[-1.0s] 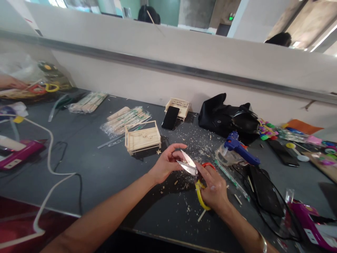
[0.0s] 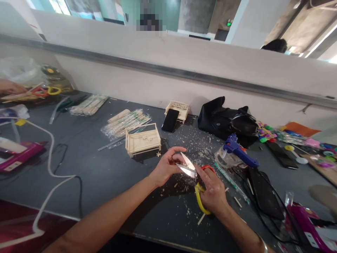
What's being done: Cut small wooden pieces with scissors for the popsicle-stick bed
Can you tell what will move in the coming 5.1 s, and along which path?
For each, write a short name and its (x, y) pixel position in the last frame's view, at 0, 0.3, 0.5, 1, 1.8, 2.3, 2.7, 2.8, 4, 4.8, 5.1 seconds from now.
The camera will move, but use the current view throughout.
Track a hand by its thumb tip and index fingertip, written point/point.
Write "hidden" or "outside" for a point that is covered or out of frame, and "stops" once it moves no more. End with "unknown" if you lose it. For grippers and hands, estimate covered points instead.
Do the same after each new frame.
scissors with yellow and red handles: (197, 178) (197, 178) (197, 178) (197, 179) (196, 178) (197, 178) (196, 177) (196, 177) (206, 176) stops
left hand: (188, 172)/(185, 152) (188, 172)/(185, 151) (188, 172)/(185, 151) (188, 173)/(185, 151) (187, 170)/(184, 146) (187, 169)/(183, 143) (188, 170)/(182, 141) (188, 169)/(182, 141) (188, 166)/(185, 155) (188, 164)/(185, 159) (187, 161)/(187, 155)
right hand: (202, 182)/(191, 165) (201, 181)/(192, 166) (201, 181)/(191, 166) (200, 184)/(190, 166) (202, 184)/(193, 161) (202, 182)/(192, 164) (200, 183)/(190, 165) (200, 183)/(190, 165) (204, 173)/(200, 163) stops

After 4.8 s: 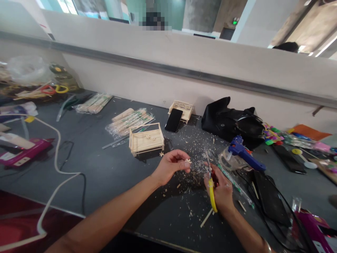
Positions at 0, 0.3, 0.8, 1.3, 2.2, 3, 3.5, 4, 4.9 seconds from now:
scissors with yellow and red handles: (210, 177) (209, 177) (200, 178) (200, 179) (200, 179) (200, 180) (208, 176) (207, 175) (201, 180)
right hand: (207, 173)/(204, 164) (206, 174)/(203, 164) (203, 181)/(197, 165) (204, 182)/(197, 163) (204, 182)/(197, 167) (208, 185)/(197, 164) (206, 175)/(202, 165) (206, 175)/(202, 165) (207, 183)/(200, 161)

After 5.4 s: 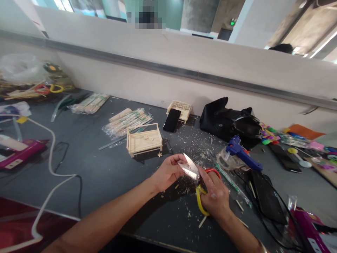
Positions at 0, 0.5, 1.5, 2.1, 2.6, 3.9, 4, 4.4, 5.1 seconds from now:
scissors with yellow and red handles: (199, 180) (199, 181) (200, 181) (200, 181) (201, 177) (200, 178) (200, 178) (201, 178) (205, 175)
left hand: (190, 170)/(187, 163) (190, 169)/(187, 163) (191, 170)/(188, 164) (192, 171)/(188, 164) (191, 166)/(187, 162) (185, 164)/(184, 160) (185, 164)/(184, 160) (184, 164)/(184, 160) (187, 160)/(183, 157)
right hand: (206, 183)/(197, 163) (206, 182)/(198, 163) (208, 183)/(200, 162) (209, 183)/(201, 161) (208, 182)/(200, 161) (208, 180)/(197, 162) (209, 181)/(196, 161) (209, 180)/(199, 161) (206, 175)/(201, 164)

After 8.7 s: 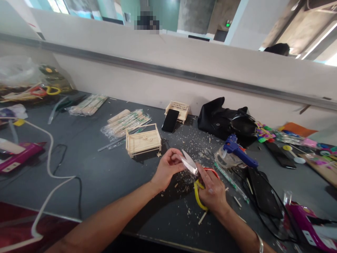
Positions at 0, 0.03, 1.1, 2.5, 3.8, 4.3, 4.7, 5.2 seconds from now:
scissors with yellow and red handles: (197, 176) (197, 176) (200, 176) (198, 179) (198, 182) (198, 182) (205, 175) (199, 176)
left hand: (189, 167)/(180, 158) (189, 166)/(180, 158) (188, 166)/(186, 160) (186, 171)/(182, 165) (183, 171)/(181, 169) (183, 170)/(181, 168) (184, 166)/(181, 162) (183, 163)/(182, 158)

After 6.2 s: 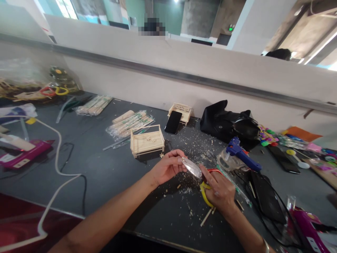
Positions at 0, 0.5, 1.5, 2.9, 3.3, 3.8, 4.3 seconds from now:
scissors with yellow and red handles: (202, 178) (201, 178) (202, 179) (203, 180) (212, 174) stops
left hand: (184, 162)/(183, 158) (184, 161)/(184, 158) (191, 167)/(189, 164) (192, 173)/(189, 166) (191, 168)/(187, 163) (191, 168)/(188, 163) (191, 164)/(191, 158)
right hand: (211, 180)/(200, 163) (211, 180)/(201, 163) (210, 180)/(201, 162) (212, 182)/(202, 163) (211, 172)/(209, 163) (209, 174)/(205, 163) (208, 172)/(206, 161)

